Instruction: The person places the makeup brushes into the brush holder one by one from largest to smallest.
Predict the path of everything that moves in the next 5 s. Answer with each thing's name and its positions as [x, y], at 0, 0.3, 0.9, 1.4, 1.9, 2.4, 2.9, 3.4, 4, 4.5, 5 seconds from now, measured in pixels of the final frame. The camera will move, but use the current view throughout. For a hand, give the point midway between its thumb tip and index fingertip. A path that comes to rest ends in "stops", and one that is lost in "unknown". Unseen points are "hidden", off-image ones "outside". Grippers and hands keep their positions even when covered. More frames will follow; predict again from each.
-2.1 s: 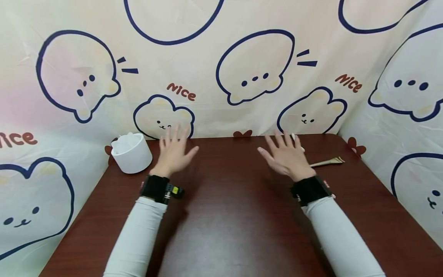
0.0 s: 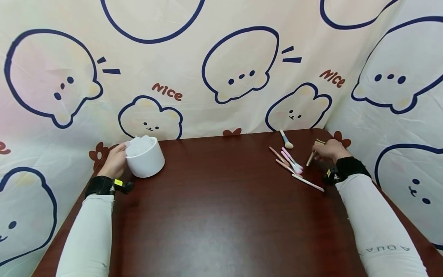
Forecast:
white round brush holder: hidden [175, 160] [222, 175] stops
large gold makeup brush: [314, 152] [301, 140] [256, 121] [237, 127] [234, 129] [227, 147] stops
blue-white brush with beige bristles: [286, 139] [286, 139] [286, 139] [286, 139] [286, 139] [286, 139] [286, 139] [285, 139] [294, 147] [302, 160] [302, 152]
right hand: [321, 151] [307, 141] [260, 124] [243, 129] [239, 131] [237, 140] [267, 134] [290, 142] [305, 154] [311, 160] [305, 151]

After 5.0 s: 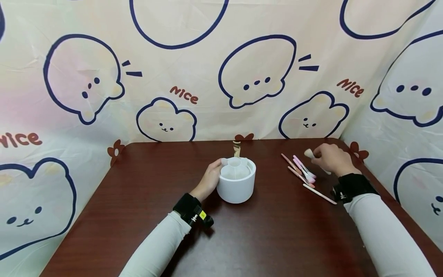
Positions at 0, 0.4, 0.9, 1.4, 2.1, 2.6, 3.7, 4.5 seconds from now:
blue-white brush with beige bristles: [316, 160] [277, 140] [243, 144] [241, 155] stops
pink fluffy makeup brush: [302, 171] [302, 171] [302, 171] [302, 171] [302, 171] [304, 170] [295, 148] [253, 155]
right hand: [319, 159] [281, 138] [250, 143] [255, 141] [305, 150] [313, 172] [300, 148] [259, 153]

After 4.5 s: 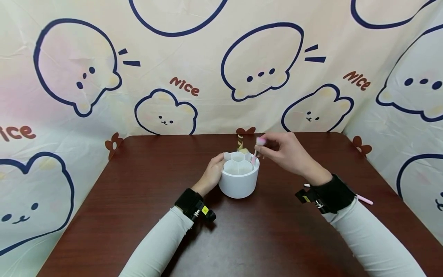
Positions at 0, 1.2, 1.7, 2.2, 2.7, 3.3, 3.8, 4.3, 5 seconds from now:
pink brush with white-pink bristles: [359, 198] [359, 198] [352, 185] [315, 149] [270, 139] [250, 158] [256, 161] stops
slim pink brush with orange bristles: [304, 171] [304, 171] [304, 171] [304, 171] [304, 171] [304, 171] [304, 171] [303, 171] [278, 178]
right hand: [264, 148] [344, 179] [352, 184] [319, 150] [278, 141] [263, 155] [292, 144] [312, 171] [285, 177]

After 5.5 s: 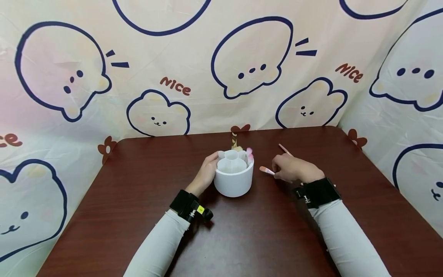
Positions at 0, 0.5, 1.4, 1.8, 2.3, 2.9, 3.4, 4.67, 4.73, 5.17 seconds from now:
slim pink brush with orange bristles: [272, 173] [266, 139] [237, 170] stops
small rose-pink makeup brush: [285, 150] [285, 150] [285, 150] [285, 150] [288, 151] [287, 169] [278, 154] [240, 169] stops
right hand: [281, 174] [272, 143] [275, 142] [294, 150] [294, 161] [294, 170] [283, 159] [268, 153] [272, 151] [304, 142]

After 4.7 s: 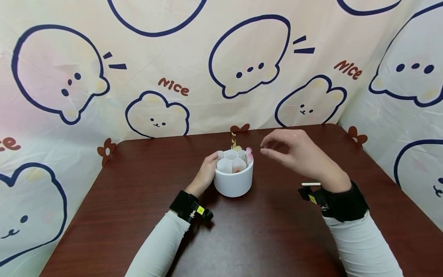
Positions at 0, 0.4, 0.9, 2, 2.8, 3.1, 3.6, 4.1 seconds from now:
thin white makeup brush: [312, 184] [312, 184] [316, 185] [263, 170] [218, 156] [218, 154] [221, 160] hidden
right hand: [271, 150] [303, 141] [328, 180] [274, 160] [237, 146] [236, 146] [237, 149] [252, 139]

